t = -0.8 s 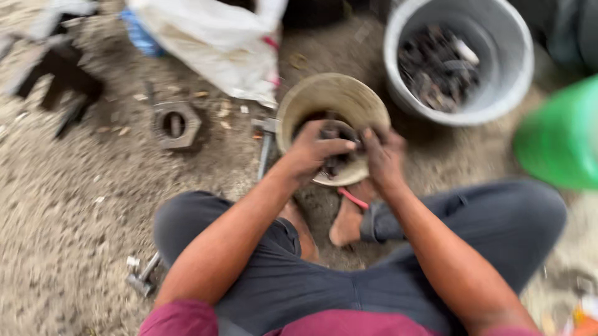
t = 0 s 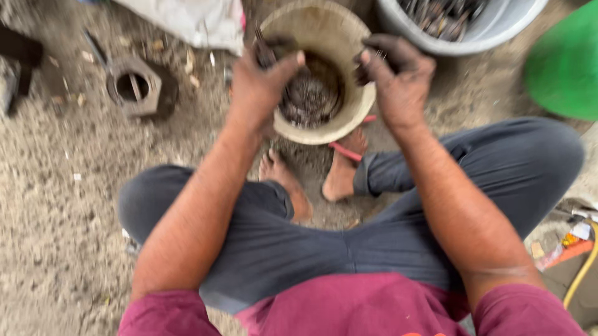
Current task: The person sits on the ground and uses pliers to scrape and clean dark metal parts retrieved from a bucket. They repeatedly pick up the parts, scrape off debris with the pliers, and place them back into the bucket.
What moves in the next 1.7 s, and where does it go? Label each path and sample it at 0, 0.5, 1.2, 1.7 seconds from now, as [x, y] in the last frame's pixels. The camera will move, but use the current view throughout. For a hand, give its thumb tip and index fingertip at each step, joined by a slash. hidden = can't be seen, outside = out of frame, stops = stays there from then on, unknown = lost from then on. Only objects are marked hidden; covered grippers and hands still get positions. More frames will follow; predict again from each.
dark metal part with shaft: [267, 50] [283, 42] [283, 28] [272, 11]
red-handled pliers: [347, 150] [347, 150] [329, 143] [285, 190]
small dark metal scrap piece: [374, 62] [470, 20] hidden hidden
left hand: [301, 57]/[289, 39] [290, 73]/[282, 5] [287, 63]/outside [274, 44]/outside
right hand: [364, 54]/[365, 42] [450, 21]/[458, 11] [339, 148]/[334, 129] [336, 184]/[330, 174]

